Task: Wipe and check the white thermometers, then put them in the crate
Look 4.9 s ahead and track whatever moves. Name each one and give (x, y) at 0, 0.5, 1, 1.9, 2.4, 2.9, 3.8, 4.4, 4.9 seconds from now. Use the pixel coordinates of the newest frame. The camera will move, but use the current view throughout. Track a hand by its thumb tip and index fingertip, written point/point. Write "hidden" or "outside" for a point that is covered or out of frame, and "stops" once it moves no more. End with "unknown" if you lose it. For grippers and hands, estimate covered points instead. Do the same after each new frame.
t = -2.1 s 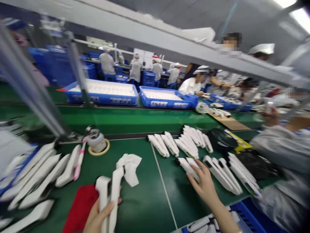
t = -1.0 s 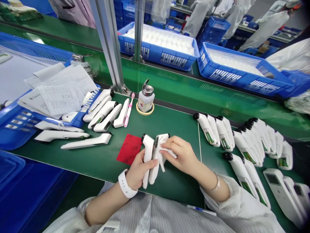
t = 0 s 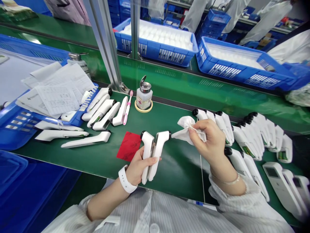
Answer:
white infrared thermometer: (146, 155) (147, 154) (147, 154) (147, 154) (148, 155) (149, 156) (153, 160) (190, 186) (198, 192)
white infrared thermometer: (156, 154) (156, 158) (157, 154) (157, 155) (156, 157) (157, 158) (164, 161) (218, 181) (235, 196)
white wiping cloth: (188, 131) (166, 146) (175, 138) (172, 154) (168, 152) (170, 150) (198, 145) (219, 156) (219, 156)
left hand: (159, 158)/(156, 149) (160, 159)/(157, 150) (160, 158)/(156, 150) (160, 159)/(158, 150) (160, 159)/(158, 151) (161, 160)/(158, 152) (166, 169)/(164, 154) (191, 167)/(210, 167) (199, 172)/(220, 171)
right hand: (191, 129)/(193, 129) (163, 145)/(166, 144) (171, 136)/(170, 131) (166, 154)/(164, 152) (165, 145)/(162, 146) (164, 147)/(163, 148) (208, 144)/(206, 138) (233, 172)/(215, 162) (253, 184)/(231, 172)

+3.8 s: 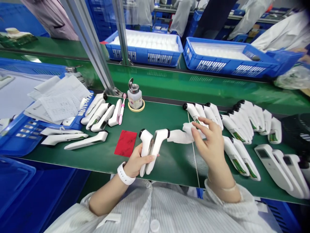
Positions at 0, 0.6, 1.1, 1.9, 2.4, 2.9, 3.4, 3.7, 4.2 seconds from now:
white infrared thermometer: (145, 150) (176, 167) (183, 172) (181, 162) (180, 160) (180, 160) (177, 158) (174, 158) (174, 161)
white infrared thermometer: (155, 150) (201, 161) (216, 171) (195, 168) (195, 164) (191, 163) (193, 160) (195, 164) (192, 165)
white wiping cloth: (185, 134) (197, 138) stops
left hand: (156, 156)/(155, 145) (176, 151)/(193, 149) (183, 154)/(201, 151) (180, 154)/(177, 139) (181, 155)/(180, 143) (179, 156)/(178, 144) (180, 158)/(174, 143) (177, 153)/(174, 148) (174, 150)/(176, 149)
right hand: (192, 130)/(190, 126) (213, 151)/(197, 145) (230, 158)/(211, 151) (200, 158)/(195, 150) (198, 156)/(192, 147) (195, 161)/(193, 146) (193, 159)/(196, 145) (203, 151)/(192, 151) (210, 153)/(191, 145)

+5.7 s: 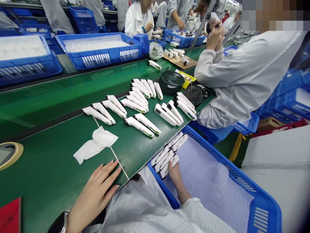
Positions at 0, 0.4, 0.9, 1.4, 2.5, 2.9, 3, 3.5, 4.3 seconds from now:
white infrared thermometer: (139, 127) (139, 127) (106, 173) (74, 184) (91, 176) (88, 175) (89, 174) (36, 213) (36, 212)
white infrared thermometer: (148, 124) (148, 124) (108, 160) (81, 180) (88, 174) (84, 179) (81, 181) (18, 226) outside
pink and white toothbrush: outside outside outside outside outside outside outside outside (22, 199)
left hand: (116, 186)/(123, 169) (113, 188)/(120, 170) (92, 193)/(107, 163) (36, 204)/(49, 191) (46, 199)/(56, 176) (36, 198)/(56, 171) (54, 202)/(55, 170) outside outside
right hand: (170, 161)/(175, 162) (152, 138)/(155, 131) (120, 165)/(109, 182) (88, 203)/(81, 198) (87, 196)/(86, 169) (84, 200)/(81, 175) (84, 199)/(81, 173) (10, 183)/(10, 178) (24, 203)/outside

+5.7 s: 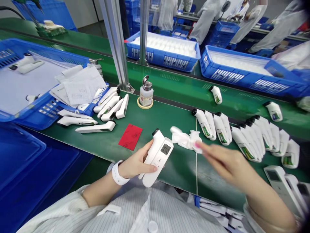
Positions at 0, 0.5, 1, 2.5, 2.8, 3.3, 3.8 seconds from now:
pink and white toothbrush: (196, 144) (192, 159) (187, 165) (187, 164) (188, 163) (188, 167) (197, 135)
right hand: (203, 160)/(190, 146) (207, 171)/(191, 156) (202, 173)/(187, 158) (206, 175)/(189, 163) (206, 175)/(191, 163) (207, 176)/(191, 164) (202, 151)/(194, 137)

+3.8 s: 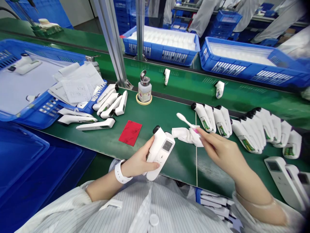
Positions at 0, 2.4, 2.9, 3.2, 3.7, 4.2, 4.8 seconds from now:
white infrared thermometer: (154, 146) (165, 137) (180, 160) (177, 161) (179, 161) (174, 158) (159, 148)
white infrared thermometer: (160, 157) (172, 147) (191, 165) (192, 165) (191, 165) (188, 164) (169, 147)
white wiping cloth: (186, 135) (186, 135) (186, 135) (186, 135) (186, 135) (186, 135) (179, 135)
pink and white toothbrush: (195, 128) (130, 106) stops
left hand: (161, 165)/(156, 133) (177, 148)/(165, 132) (188, 162)/(188, 144) (181, 157)/(193, 158) (180, 150)/(196, 160) (174, 146)/(190, 155) (159, 133)/(175, 136)
right hand: (201, 144)/(193, 131) (267, 191)/(264, 189) (203, 159)/(192, 149) (203, 157)/(194, 151) (202, 156)/(191, 149) (199, 158)/(188, 149) (192, 137)/(187, 134)

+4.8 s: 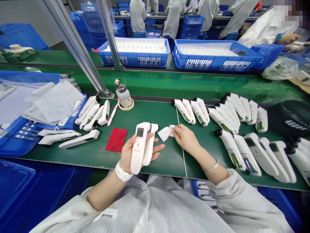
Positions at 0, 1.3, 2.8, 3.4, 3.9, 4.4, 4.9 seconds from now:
white infrared thermometer: (139, 148) (116, 146) (136, 150) (140, 150) (144, 144) (149, 152) (147, 153)
white infrared thermometer: (149, 145) (127, 133) (146, 144) (151, 145) (151, 143) (160, 140) (159, 145)
white wiping cloth: (167, 133) (112, 151) (142, 185) (172, 137) (158, 177) (153, 168) (145, 181)
left hand: (137, 134)/(153, 134) (114, 128)/(123, 134) (130, 130)/(148, 138) (135, 131)/(152, 146) (138, 129)/(153, 135) (144, 134)/(161, 146) (144, 134)/(161, 146)
right hand: (174, 132)/(171, 130) (124, 149)/(111, 146) (152, 184)/(141, 185) (171, 136)/(172, 128) (167, 166)/(159, 172) (154, 164)/(148, 163) (149, 174)/(142, 173)

